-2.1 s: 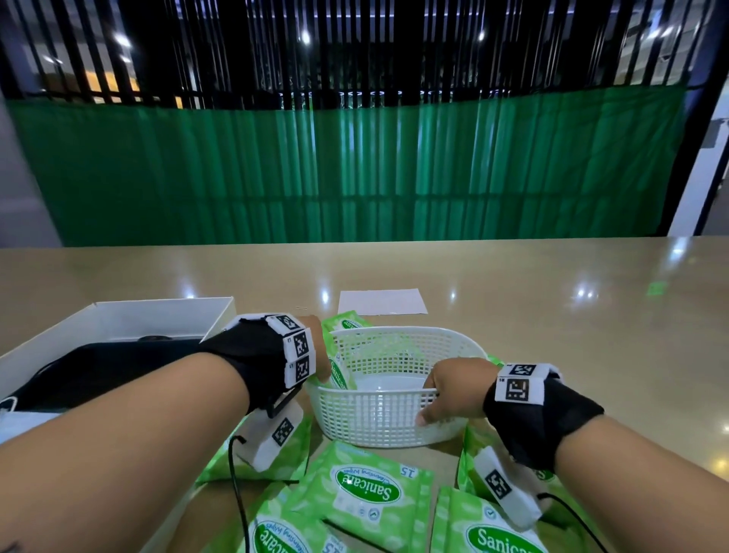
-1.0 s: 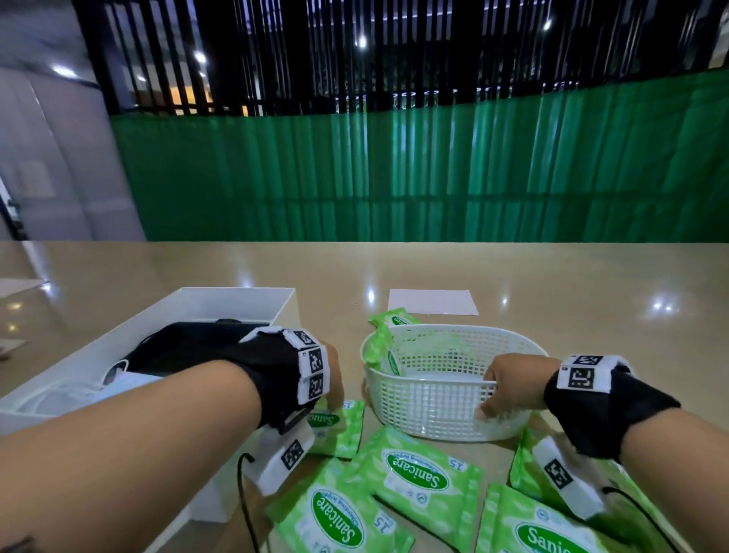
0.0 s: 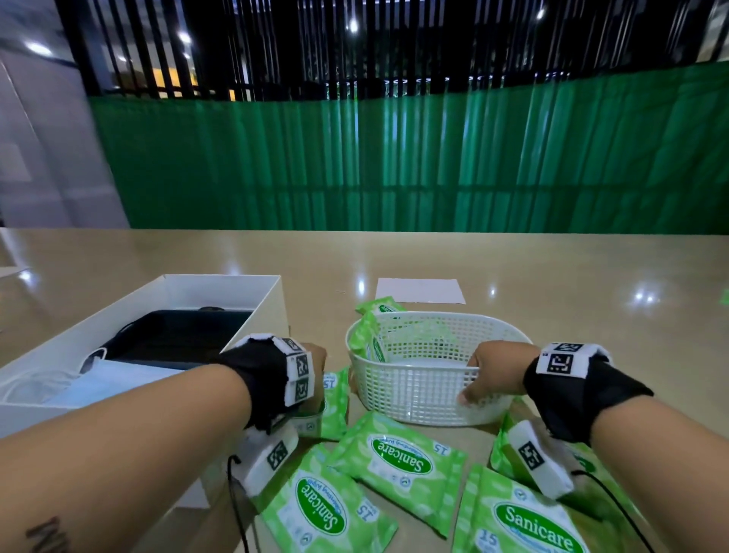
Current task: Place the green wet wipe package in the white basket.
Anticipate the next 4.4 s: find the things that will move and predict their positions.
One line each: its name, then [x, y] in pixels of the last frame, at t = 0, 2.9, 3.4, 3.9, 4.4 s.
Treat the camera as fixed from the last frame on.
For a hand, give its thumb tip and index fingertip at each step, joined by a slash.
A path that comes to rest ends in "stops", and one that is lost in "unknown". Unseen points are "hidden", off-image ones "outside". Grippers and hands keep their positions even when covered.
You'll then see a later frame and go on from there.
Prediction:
white plastic basket: [436, 372] [371, 369] [380, 370] stops
green wet wipe pack: [323, 408] [325, 344] [328, 344] stops
green wet wipe pack: [531, 456] [531, 456] [547, 459] [540, 435] [469, 308]
left hand: [309, 398]/[311, 380] [307, 341]/[319, 292] [323, 334]/[323, 311] [320, 317]/[327, 304] [319, 319]/[329, 306]
right hand: [454, 396]/[472, 387] [377, 364]/[387, 369] [572, 504]/[548, 435] [571, 483]/[551, 407] [482, 313]/[470, 324]

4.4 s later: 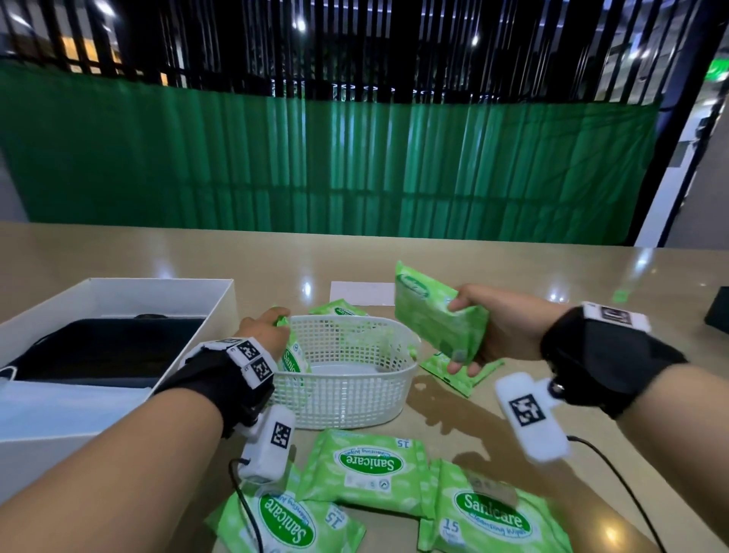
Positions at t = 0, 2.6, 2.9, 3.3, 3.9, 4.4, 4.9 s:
green wet wipe pack: [440, 314] hidden [343, 356] [329, 351] [306, 344] [301, 346] [300, 347]
green wet wipe pack: [493, 517] [493, 517] [493, 517] [493, 517] [493, 517] [496, 529] [495, 501]
left hand: [277, 325]/[287, 311] [321, 378]/[319, 370] [329, 375]/[320, 379] [331, 337]/[316, 327] [298, 356]/[289, 298] [297, 362]/[276, 311] [296, 365]/[280, 314]
right hand: [444, 316]/[430, 327] [347, 391]/[354, 392] [347, 388]/[347, 391] [347, 391]/[355, 395] [346, 392]/[350, 391] [495, 534]/[458, 462] outside/[469, 447]

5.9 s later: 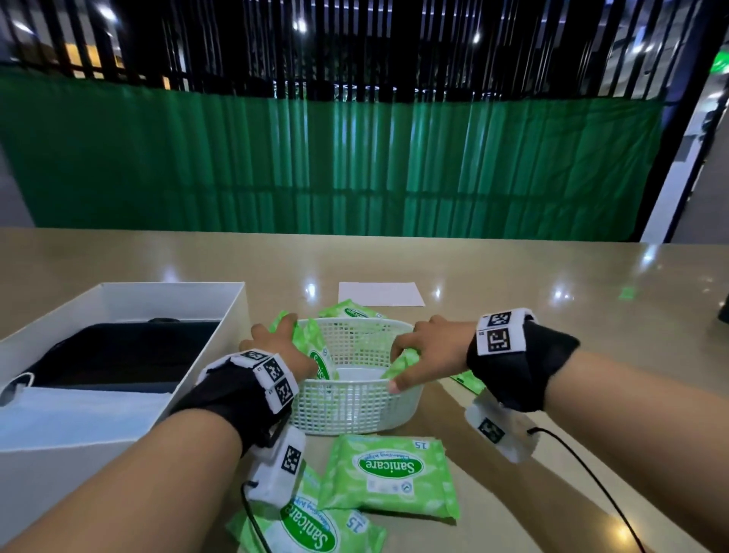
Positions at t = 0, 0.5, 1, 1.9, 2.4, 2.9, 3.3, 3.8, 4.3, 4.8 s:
white plastic basket: [351, 380] [351, 380] [351, 380] [352, 381] [361, 381] [361, 381] [368, 380] [361, 382] stops
green wet wipe pack: [402, 365] [361, 367] [379, 353] [323, 349] [332, 352] [342, 350] [360, 346] [392, 274] [393, 294] [341, 320]
green wet wipe pack: [390, 473] [390, 473] [390, 473] [390, 473] [389, 476] [428, 467] stops
left hand: [306, 365]/[293, 315] [305, 363]/[296, 314] [306, 363]/[295, 315] [326, 365]/[294, 314] [336, 367]/[326, 313] [350, 364]/[329, 329] [352, 360]/[360, 317] [375, 274]/[355, 217] [405, 304]/[394, 252] [339, 288]/[316, 285]
right hand: [388, 385]/[390, 359] [358, 352]/[376, 354] [379, 342]/[392, 352] [403, 378]/[399, 377] [423, 525]/[372, 426] [442, 373]/[450, 355] [417, 374]/[405, 369] [407, 307]/[397, 297] [413, 307]/[412, 292] [403, 361]/[395, 335]

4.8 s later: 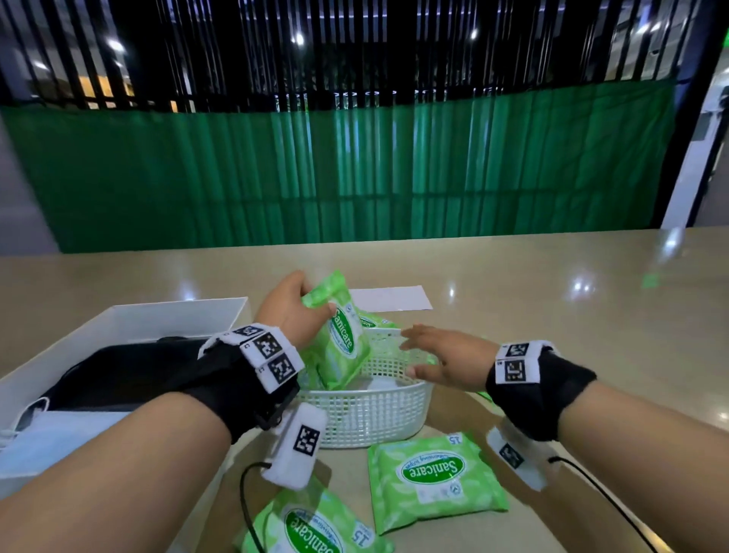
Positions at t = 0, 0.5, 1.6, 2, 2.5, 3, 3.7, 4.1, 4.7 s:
green wet wipe pack: [337, 332] [338, 366] [327, 364] [331, 364] hidden hidden hidden hidden hidden
green wet wipe pack: [434, 478] [434, 478] [445, 470] [462, 365] [376, 332] [352, 313] [353, 352] [353, 368] [345, 363]
left hand: [336, 300]/[311, 299] [335, 357]/[313, 326] [331, 376]/[300, 330] [352, 341]/[309, 311] [391, 338]/[387, 310] [364, 292]/[346, 285] [343, 340]/[336, 337] [353, 331]/[313, 318] [306, 306]/[283, 325]
right hand: [405, 369]/[396, 343] [403, 368]/[403, 368] [493, 508]/[452, 429] [504, 395]/[462, 322] [418, 350]/[402, 256] [414, 395]/[414, 386] [413, 395]/[412, 389] [411, 398]/[414, 391] [339, 394]/[372, 367]

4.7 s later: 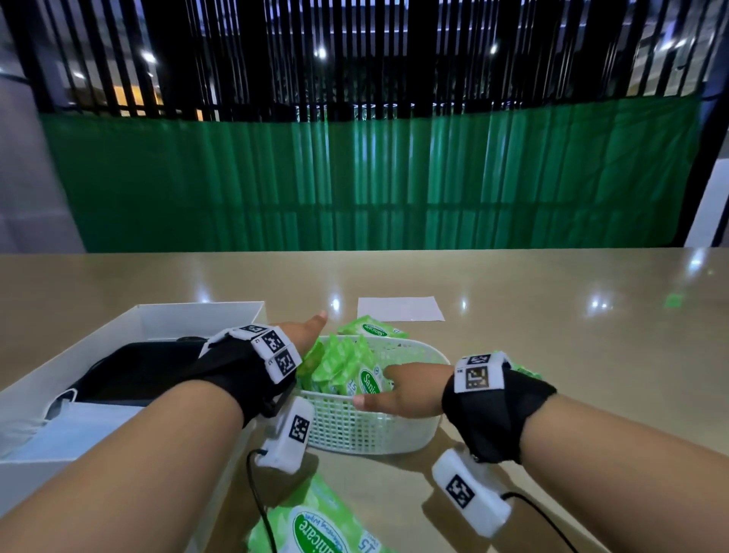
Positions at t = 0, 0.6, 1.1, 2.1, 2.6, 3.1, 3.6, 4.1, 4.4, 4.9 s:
white plastic basket: [369, 399] [366, 398] [362, 400] [377, 412] [379, 410] [384, 414] [390, 413] [381, 413] stops
green wet wipe pack: hidden [372, 368] [358, 370] [357, 377] stops
green wet wipe pack: [358, 371] hidden hidden [408, 379] [374, 376] stops
green wet wipe pack: [317, 529] [317, 529] [317, 529] outside [320, 547] [373, 333] [387, 349] [399, 376] [392, 373] [388, 377]
left hand: [322, 313]/[298, 330] [352, 346]/[302, 357] [337, 343]/[282, 333] outside/[360, 501] outside/[338, 496] [375, 321]/[372, 306] [391, 325]/[378, 304] [397, 341]/[391, 346] [333, 347]/[305, 327] [361, 375]/[301, 343]
right hand: [351, 400]/[383, 376] [361, 416]/[380, 383] [361, 427]/[367, 395] [403, 424]/[432, 429] [404, 427]/[396, 416] [412, 426]/[398, 417] [408, 417]/[414, 409] [395, 387]/[405, 359] [397, 412]/[404, 366] [381, 411]/[369, 388]

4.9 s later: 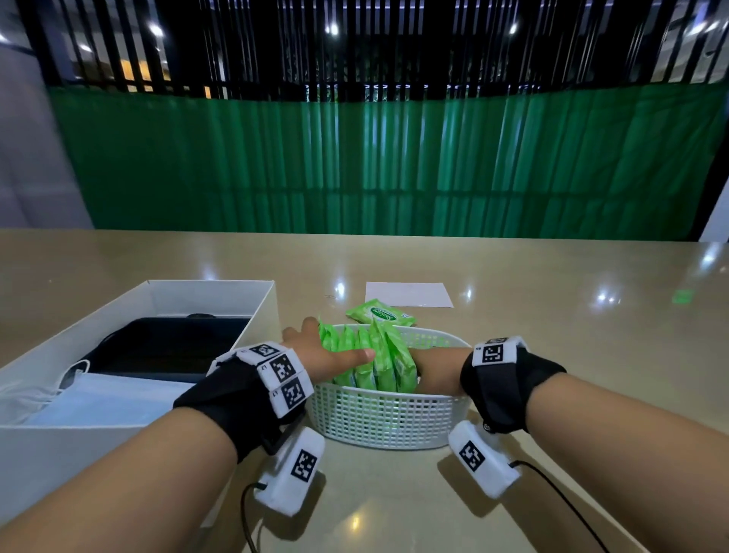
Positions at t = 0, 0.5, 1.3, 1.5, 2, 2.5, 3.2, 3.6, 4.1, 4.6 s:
green wet wipe pack: [515, 358] [515, 358] [507, 368] [496, 378] [528, 368] [478, 313] [472, 360] [465, 290] [471, 233] [422, 325]
left hand: [373, 356]/[312, 322] [402, 386]/[384, 306] [416, 388]/[408, 329] [416, 388]/[407, 330] [415, 389]/[407, 331] [429, 380]/[406, 302] [464, 343]/[472, 311] [463, 277]/[460, 260] [456, 279]/[455, 273] [410, 288]/[404, 289]
right hand: [390, 392]/[379, 369] [394, 395]/[397, 371] [517, 378]/[492, 341] [499, 398]/[467, 348] [510, 384]/[511, 334] [464, 321]/[461, 267] [470, 322]/[423, 309] [475, 351]/[438, 313] [462, 278]/[450, 257] [471, 327]/[466, 314]

